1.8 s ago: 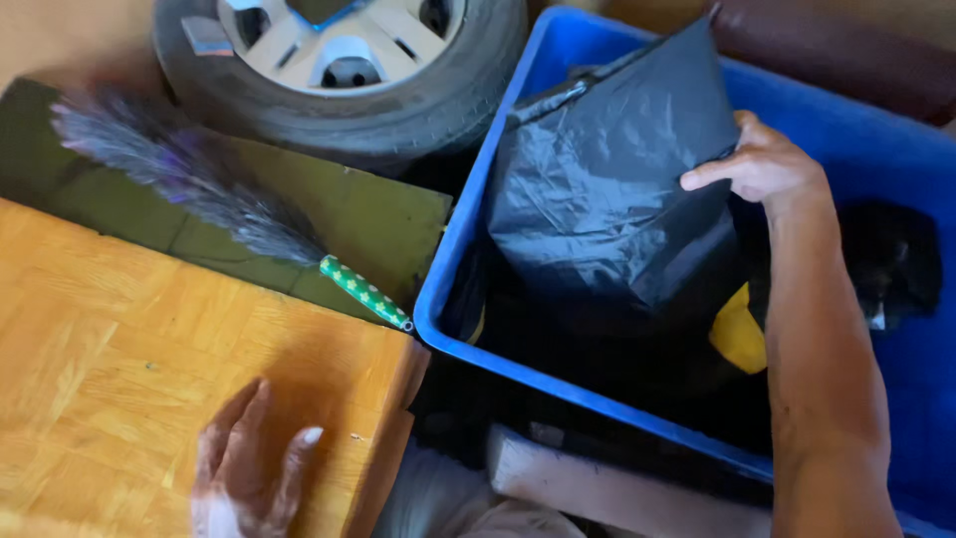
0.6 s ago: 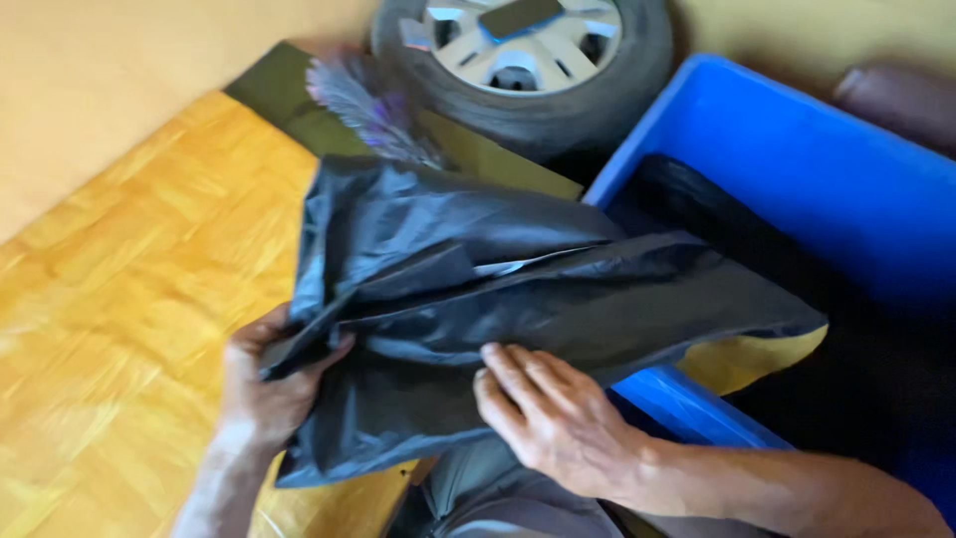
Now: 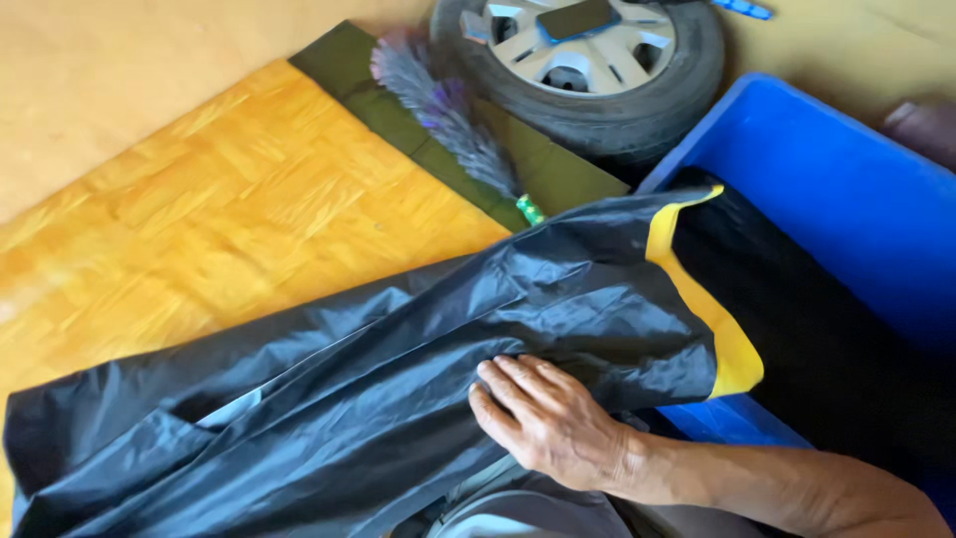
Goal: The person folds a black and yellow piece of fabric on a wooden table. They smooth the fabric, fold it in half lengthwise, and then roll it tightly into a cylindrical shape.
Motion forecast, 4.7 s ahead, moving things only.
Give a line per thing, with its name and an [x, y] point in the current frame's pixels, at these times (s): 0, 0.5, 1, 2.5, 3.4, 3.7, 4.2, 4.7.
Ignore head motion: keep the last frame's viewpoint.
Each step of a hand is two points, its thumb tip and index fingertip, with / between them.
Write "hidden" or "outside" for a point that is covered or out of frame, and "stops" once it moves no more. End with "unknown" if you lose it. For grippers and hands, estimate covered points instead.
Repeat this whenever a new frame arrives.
black and yellow fabric cover: [403, 381] [264, 416] [197, 443] [236, 455] [187, 421] [196, 414] [158, 493] [204, 463]
right hand: [490, 414]/[474, 392] [311, 468]/[315, 456] [336, 480]/[301, 427] [309, 280]/[281, 266] [245, 336]/[171, 287] [221, 378]/[181, 357] outside outside

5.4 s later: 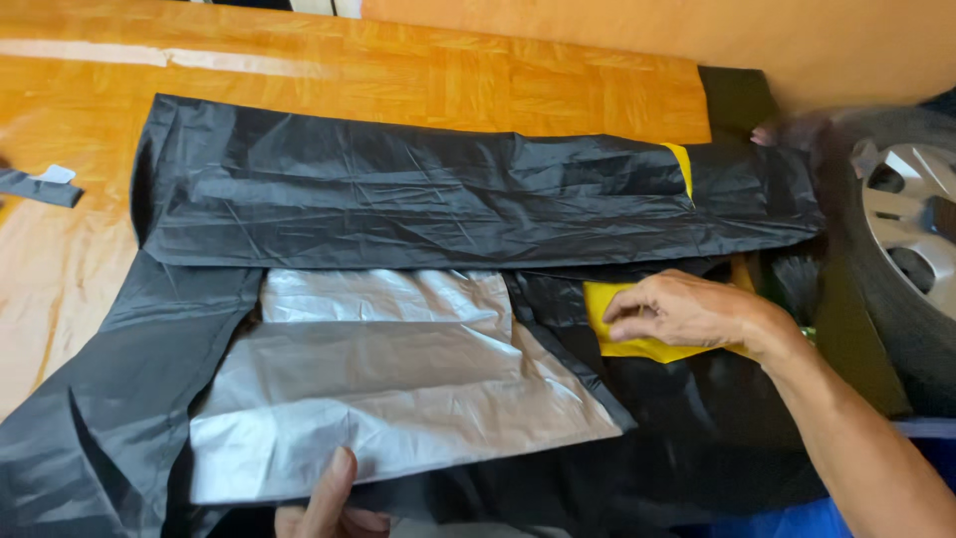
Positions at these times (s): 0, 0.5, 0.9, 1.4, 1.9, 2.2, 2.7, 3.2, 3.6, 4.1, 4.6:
black and yellow fabric cover: [463, 284] [485, 254] [459, 247] [483, 248] [470, 244] [460, 242] [443, 258] [444, 245] [458, 253] [479, 253] [471, 267]
left hand: [348, 460]/[356, 493] [412, 190]/[397, 174] [353, 161]/[338, 136] [312, 104]/[294, 144] [366, 148]/[337, 136] [458, 140]/[447, 128] [463, 181]/[469, 155] [495, 175]/[499, 155] [562, 173]/[573, 147] [604, 202]/[625, 189] [591, 204]/[599, 196]
right hand: [612, 331]/[605, 329] [649, 301]/[657, 177] [562, 239]/[553, 191] [418, 212]/[435, 193] [421, 199]/[434, 183] [469, 204]/[478, 178] [487, 206]/[486, 186] [565, 297]/[608, 239] [583, 299]/[624, 250] [594, 294]/[637, 244] [616, 238]/[618, 204]

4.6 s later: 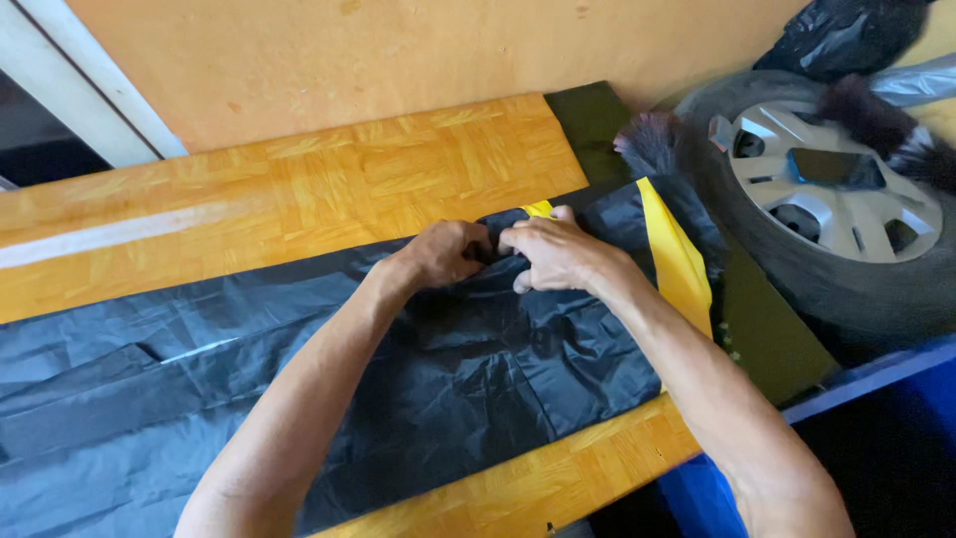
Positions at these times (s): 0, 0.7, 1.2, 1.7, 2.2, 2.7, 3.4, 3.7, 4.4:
black and yellow fabric cover: [381, 374] [375, 375] [365, 372] [394, 337] [385, 329] [344, 364] [351, 372] [354, 375] [358, 347]
feather duster with green handle: [699, 232] [699, 232] [699, 232] [699, 232] [699, 232] [690, 250] [621, 317] [489, 359] [716, 252]
left hand: [482, 267]/[488, 255] [484, 292]/[477, 250] [425, 256]/[418, 231] [461, 239]/[470, 228] [477, 211]/[478, 184] [355, 271]/[327, 259] [381, 300]/[358, 290] [381, 296]/[359, 287] [344, 293]/[327, 284]
right hand: [516, 294]/[508, 259] [522, 251]/[513, 228] [524, 329]/[550, 271] [504, 393]/[527, 319] [478, 320]/[497, 253] [714, 346]/[731, 308] [690, 467]/[658, 387] [628, 477]/[587, 400] [722, 312]/[723, 299]

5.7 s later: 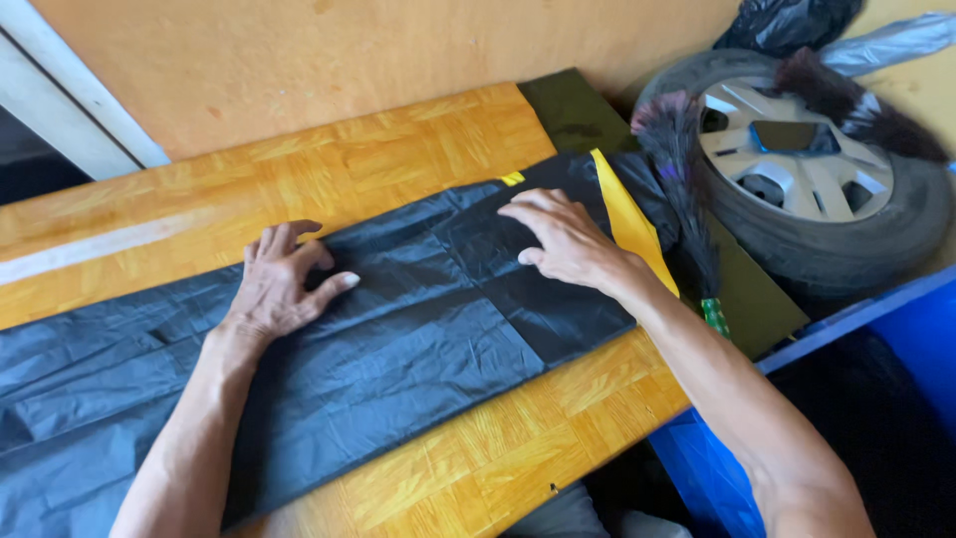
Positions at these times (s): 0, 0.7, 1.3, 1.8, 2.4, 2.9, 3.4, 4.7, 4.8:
black and yellow fabric cover: [329, 344] [350, 356] [370, 343] [318, 360] [367, 348] [355, 342] [332, 353] [330, 334] [338, 334]
left hand: [354, 281]/[327, 268] [428, 285]/[428, 279] [467, 340]/[471, 347] [407, 275]/[407, 255] [238, 317]/[207, 308] outside outside outside outside
right hand: [524, 258]/[506, 212] [539, 249]/[539, 244] [565, 317]/[560, 263] [512, 304]/[517, 249] [444, 308]/[448, 263] [329, 286]/[347, 274] [58, 424]/[40, 383] [123, 375]/[142, 358] [127, 366]/[151, 357]

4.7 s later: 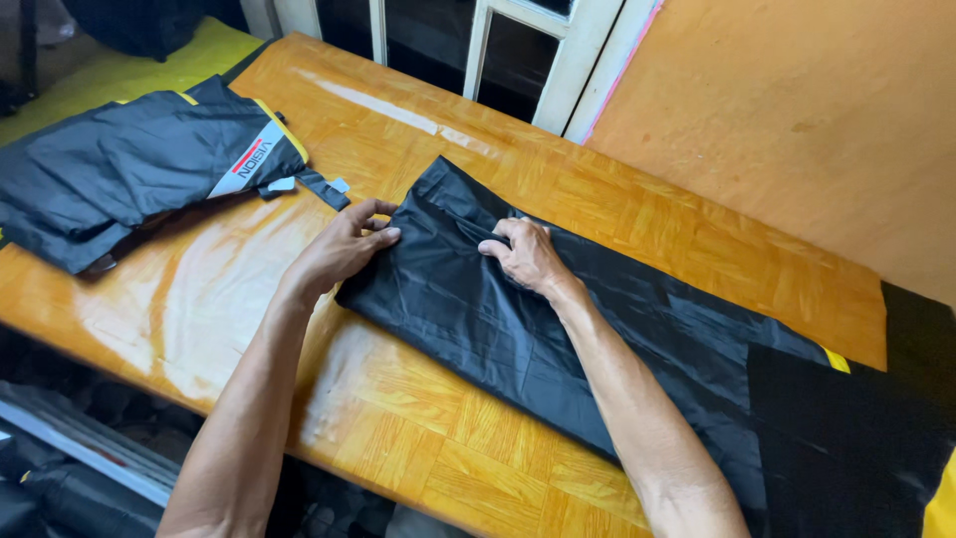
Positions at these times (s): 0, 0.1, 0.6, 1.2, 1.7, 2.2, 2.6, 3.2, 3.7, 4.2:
black and yellow fabric cover: [620, 336] [622, 340] [625, 354] [625, 351] [633, 355] [637, 353] [635, 358] [625, 359] [631, 359] [634, 363]
left hand: [402, 235]/[405, 215] [406, 225]/[408, 207] [407, 227]/[386, 246] [458, 166]/[451, 157] [421, 163]/[421, 141] [494, 275]/[462, 223] [485, 267]/[453, 221] [484, 271]/[456, 222] stops
right hand: [479, 248]/[492, 247] [482, 245]/[493, 250] [487, 244]/[506, 244] [488, 243]/[508, 240] [489, 242]/[509, 243] [474, 253]/[498, 216] [471, 254]/[498, 217] [585, 326]/[611, 283] [627, 311]/[669, 274] [484, 250]/[515, 217]

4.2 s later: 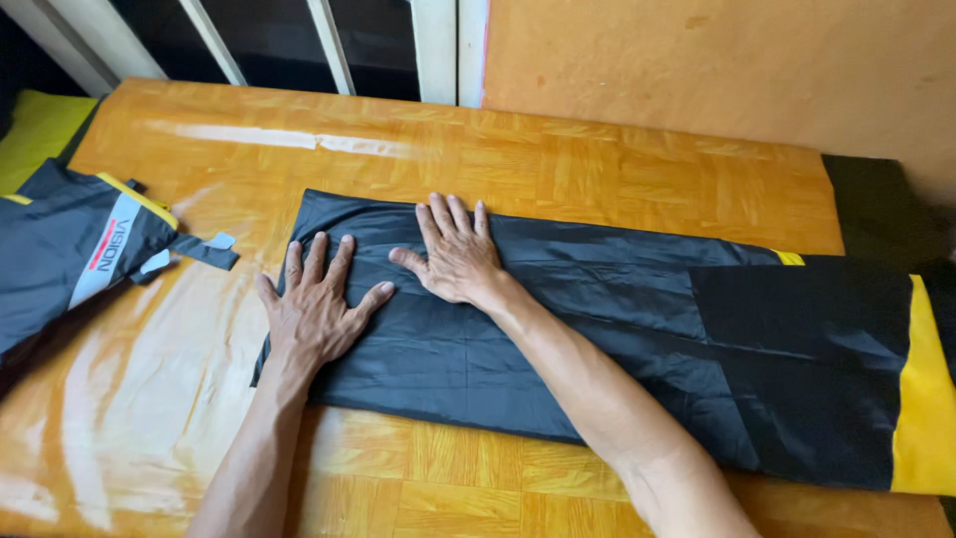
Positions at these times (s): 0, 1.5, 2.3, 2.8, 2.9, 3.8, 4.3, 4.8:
black and yellow fabric cover: [583, 329] [566, 332] [583, 337] [550, 327] [559, 321] [573, 340] [577, 329] [590, 318]
left hand: [387, 289]/[350, 242] [393, 287]/[352, 243] [392, 290]/[348, 242] [377, 289]/[353, 265] [374, 287]/[368, 285] [392, 299]/[345, 250] [457, 281]/[420, 220] [364, 197]/[310, 185]
right hand: [392, 261]/[421, 211] [466, 328]/[494, 259] [421, 423]/[447, 332] [653, 430]/[681, 357] [736, 433]/[767, 373] [423, 285]/[459, 230] [433, 284]/[454, 225] [414, 278]/[455, 227]

